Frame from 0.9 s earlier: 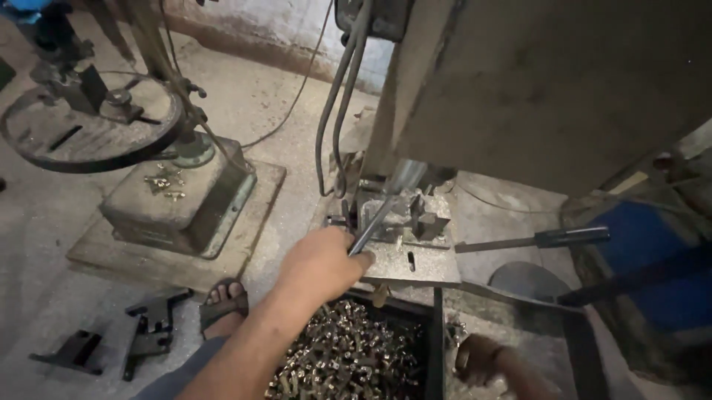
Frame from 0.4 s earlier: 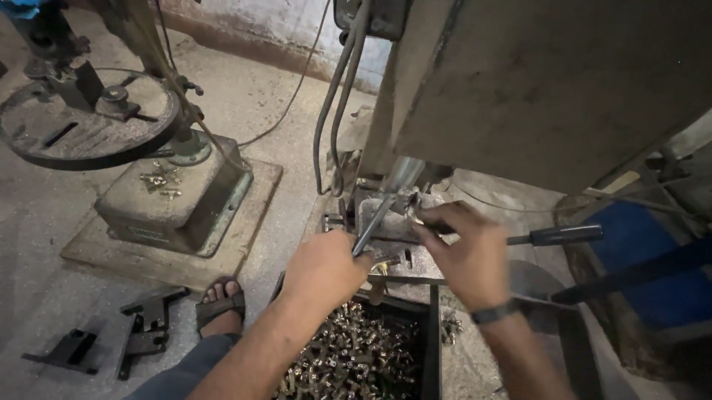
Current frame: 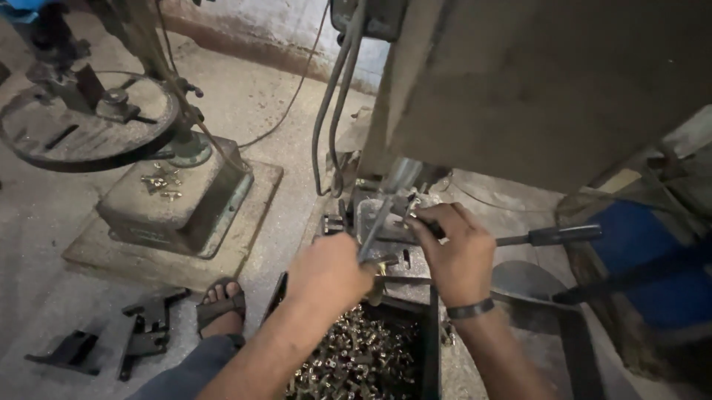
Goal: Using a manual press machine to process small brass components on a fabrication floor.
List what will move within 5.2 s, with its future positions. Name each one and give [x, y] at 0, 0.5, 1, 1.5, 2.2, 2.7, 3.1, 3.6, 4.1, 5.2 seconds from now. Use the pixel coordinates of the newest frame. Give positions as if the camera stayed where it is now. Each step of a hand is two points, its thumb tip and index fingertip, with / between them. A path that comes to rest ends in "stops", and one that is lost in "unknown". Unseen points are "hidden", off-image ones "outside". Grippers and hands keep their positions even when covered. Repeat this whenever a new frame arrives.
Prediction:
steel clamp lever rod: [370, 237] [392, 268] [390, 267] [388, 263] [361, 235] [362, 241] [385, 265] [386, 265] [382, 267] [361, 240]
press lever with black grip: [537, 237] [547, 244] [526, 268] [527, 267] [533, 242] [533, 242] [531, 241] [519, 273] [529, 248] [529, 248]
left hand: [370, 269]/[350, 267] [421, 281]/[413, 303] [411, 275]/[403, 301] [409, 274]/[407, 300] [361, 260]/[345, 263] [366, 264]/[350, 266] [404, 270]/[403, 302] [406, 267]/[403, 300] [403, 274]/[403, 297] [363, 262]/[347, 260]
right hand: [412, 224]/[423, 213] [549, 202]/[571, 205] [522, 259]/[530, 250] [599, 262]/[586, 264] [459, 346]/[461, 343] [412, 236]/[421, 231] [538, 228]/[564, 224] [520, 263]/[530, 259] [528, 289]/[546, 286] [416, 237]/[411, 227]

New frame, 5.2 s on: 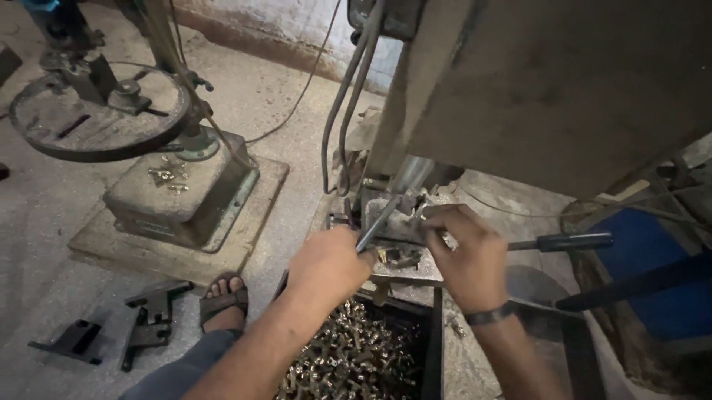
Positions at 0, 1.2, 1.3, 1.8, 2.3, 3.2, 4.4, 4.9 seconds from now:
steel clamp lever rod: [370, 234] [400, 260] [398, 261] [367, 237] [369, 230] [399, 264] [393, 266] [362, 236]
press lever with black grip: [545, 242] [527, 273] [533, 270] [545, 243] [545, 243] [540, 259] [542, 241] [546, 242]
small brass component: hidden hidden hidden hidden [484, 296] [428, 204] [428, 204] hidden
left hand: [373, 256]/[355, 253] [420, 263]/[420, 294] [419, 266]/[417, 297] [367, 260]/[353, 260] [371, 254]/[357, 248] [417, 264]/[410, 297] [417, 285]/[408, 305] [378, 266]/[380, 244]
right hand: [427, 232]/[423, 222] [531, 265]/[535, 265] [557, 257]/[563, 253] [448, 335]/[455, 321] [492, 300]/[488, 295] [546, 243]/[567, 235] [496, 250]/[506, 238] [385, 280]/[418, 233]

